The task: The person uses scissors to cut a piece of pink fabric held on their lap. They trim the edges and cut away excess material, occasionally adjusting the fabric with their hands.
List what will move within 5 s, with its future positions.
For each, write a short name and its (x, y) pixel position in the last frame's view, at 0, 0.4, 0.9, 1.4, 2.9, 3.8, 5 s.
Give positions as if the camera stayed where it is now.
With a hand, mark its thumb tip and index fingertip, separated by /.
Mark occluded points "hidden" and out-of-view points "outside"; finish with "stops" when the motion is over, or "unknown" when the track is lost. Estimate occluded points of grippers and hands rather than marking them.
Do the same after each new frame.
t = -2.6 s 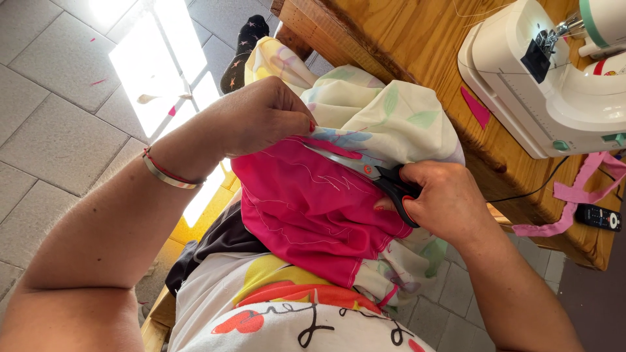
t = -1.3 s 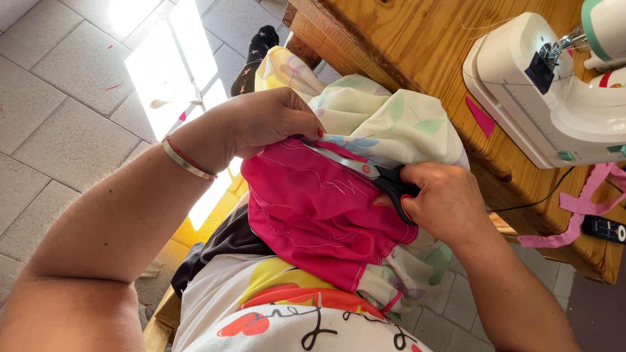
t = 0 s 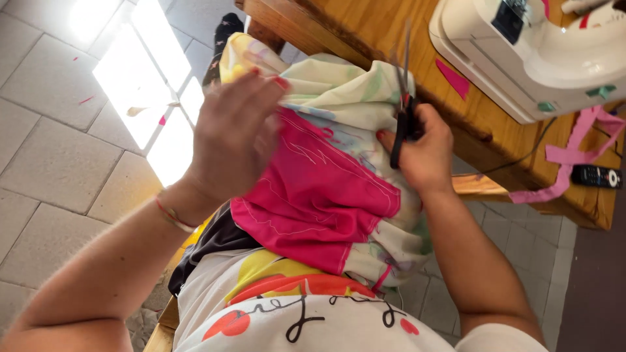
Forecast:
scissors with black and red handles: (405, 102) (459, 119) (541, 152) (465, 211) (477, 207) (446, 242) (489, 203)
pink and pale floral fabric garment: (323, 166) (332, 162) (358, 167) (351, 184) (344, 175) (337, 174) (373, 171)
left hand: (282, 121)/(294, 95) (337, 256)/(354, 246) (326, 202)/(350, 199) (282, 220)/(285, 222) (288, 49)/(269, 66) (291, 60)/(299, 59) (377, 208)/(386, 160)
right hand: (384, 134)/(402, 119) (424, 143)/(435, 141) (471, 163)/(486, 167) (425, 231)/(435, 225) (440, 199)/(444, 187) (409, 236)/(418, 235) (429, 184)/(431, 166)

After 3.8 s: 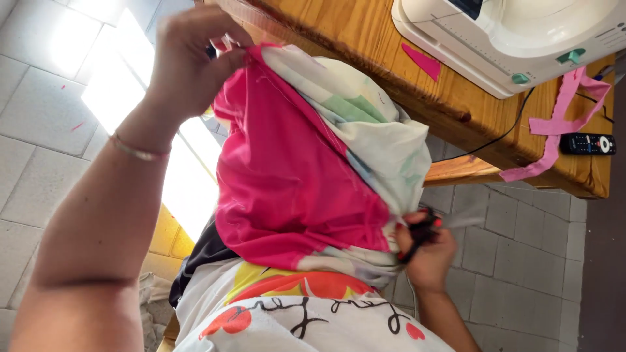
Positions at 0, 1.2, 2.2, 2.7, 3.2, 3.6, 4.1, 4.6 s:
scissors with black and red handles: (434, 224) (463, 178) (400, 206) (427, 248) (404, 243) (434, 207) (414, 195) (364, 191)
pink and pale floral fabric garment: (313, 166) (343, 159) (330, 164) (322, 167) (336, 189) (322, 177) (307, 185) (304, 183)
left hand: (248, 55)/(254, 53) (351, 195)/(356, 146) (305, 86)/(292, 54) (253, 66)/(248, 66) (302, 130)/(300, 115) (330, 231)/(348, 218) (256, 130)/(249, 99) (279, 155)/(289, 116)
right hand: (397, 222)/(406, 220) (398, 166)/(403, 148) (358, 220)/(385, 207) (388, 271)/(400, 261) (376, 264)/(389, 238) (393, 229)/(407, 209) (372, 208)/(391, 197) (330, 203)/(349, 190)

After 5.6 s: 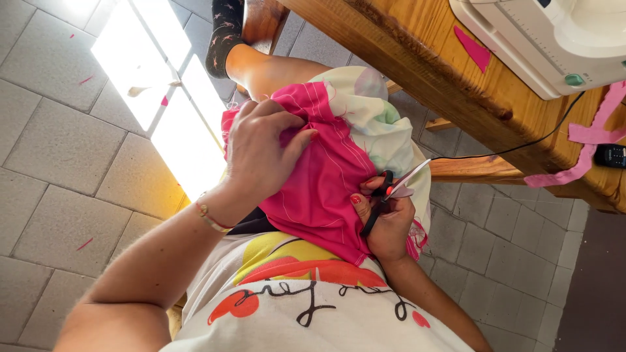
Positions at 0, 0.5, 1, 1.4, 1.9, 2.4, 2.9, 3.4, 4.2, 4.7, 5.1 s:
scissors with black and red handles: (388, 191) (380, 187) (413, 144) (413, 164) (415, 140) (479, 169) (387, 129) (305, 94) (315, 91) (335, 83) (365, 135)
pink and pale floral fabric garment: (333, 166) (334, 165) (328, 168) (328, 168) (330, 171) (335, 170) (323, 157) (314, 155) (315, 159) (327, 169) (329, 172)
left hand: (313, 128)/(301, 129) (307, 133)/(310, 122) (312, 138)/(299, 128) (305, 136)/(305, 134) (309, 136)/(308, 135) (315, 145)/(315, 144) (350, 211)/(355, 193) (341, 202)/(344, 203) (336, 193)/(335, 186) (316, 139)/(310, 136) (308, 142)/(306, 143)
right hand: (352, 192)/(368, 186) (348, 195)/(367, 183) (366, 174)/(386, 143) (402, 210)/(420, 190) (402, 196)/(398, 162) (427, 167)/(423, 170) (357, 83)/(346, 56) (310, 99)/(312, 105) (305, 99)/(307, 99) (309, 102)/(320, 73) (362, 140)/(368, 150)

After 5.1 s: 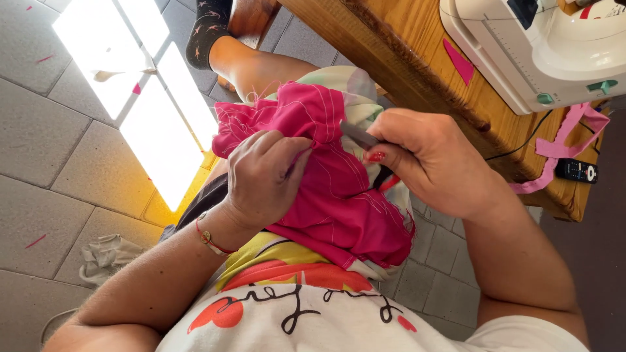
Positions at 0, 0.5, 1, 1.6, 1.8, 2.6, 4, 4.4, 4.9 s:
scissors with black and red handles: (370, 143) (439, 152) (439, 159) (437, 158) (435, 158) (435, 158) (358, 106) (339, 66) (400, 181)
pink and pale floral fabric garment: (328, 176) (330, 179) (332, 176) (329, 175) (329, 174) (329, 174) (334, 174) (325, 170) (308, 157)
left hand: (308, 145)/(305, 146) (311, 146)/(311, 151) (312, 143)/(309, 152) (311, 144)/(308, 153) (311, 145)/(308, 153) (311, 145)/(309, 150) (315, 163)/(312, 164) (307, 138)/(301, 144) (292, 83)/(293, 81)
right hand: (368, 148)/(371, 157) (365, 152)/(346, 135) (362, 151)/(369, 158) (359, 148)/(364, 159) (357, 148)/(362, 157) (355, 149)/(363, 159) (322, 125)/(338, 112) (314, 71)/(325, 81) (311, 181)/(336, 155)

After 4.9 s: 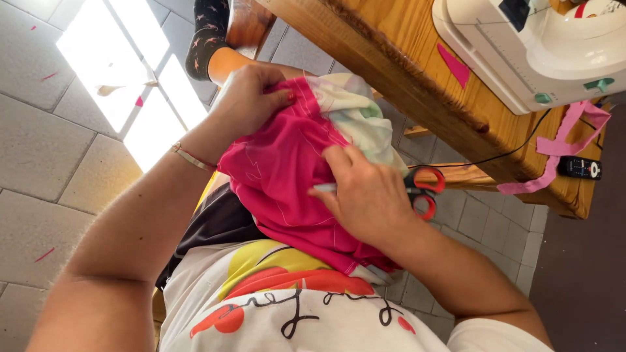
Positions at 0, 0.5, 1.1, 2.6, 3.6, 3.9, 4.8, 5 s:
scissors with black and red handles: (399, 188) (395, 210) (412, 182) (390, 205) (394, 209) (379, 221) (378, 227) (375, 279)
pink and pale floral fabric garment: (308, 166) (317, 166) (313, 178) (297, 172) (298, 170) (288, 183) (286, 180) (276, 186)
left hand: (290, 94)/(291, 92) (285, 91)/(276, 100) (295, 156)/(292, 102) (291, 83)/(287, 90) (242, 111)/(237, 108) (228, 151)/(232, 148) (216, 164)/(220, 166) (193, 151)/(194, 151)
right hand: (311, 190)/(335, 164) (352, 211)/(342, 218) (334, 163)/(339, 146) (335, 203)/(340, 209) (337, 204)/(338, 204) (350, 199)/(346, 202) (380, 246)/(361, 232) (361, 290)/(352, 283)

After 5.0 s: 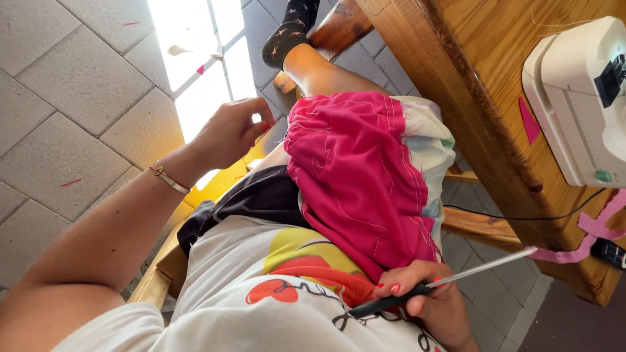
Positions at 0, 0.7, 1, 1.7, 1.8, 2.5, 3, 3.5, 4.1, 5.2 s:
scissors with black and red handles: (428, 286) (401, 195) (393, 231) (385, 212) (381, 202) (319, 181) (350, 165) (337, 196) (277, 181) (374, 177)
pink and pale floral fabric garment: (367, 176) (367, 176) (357, 165) (355, 169) (357, 166) (360, 163) (365, 163) (354, 162) (339, 165) (353, 168)
left hand: (267, 123)/(268, 123) (274, 140)/(271, 143) (274, 137)/(274, 138) (277, 134)/(275, 137) (278, 133)/(275, 138) (282, 136)/(281, 136) (252, 147)/(245, 108) (262, 148)/(260, 154) (229, 136)/(235, 134) (297, 92)/(296, 92)
right hand: (415, 291)/(400, 284) (388, 251)/(359, 216) (375, 279)/(354, 259) (381, 258)/(351, 252) (387, 262)/(342, 238) (366, 196)/(313, 231) (384, 201)/(326, 212) (374, 230)/(330, 245) (304, 195)/(281, 227) (384, 227)/(362, 206)

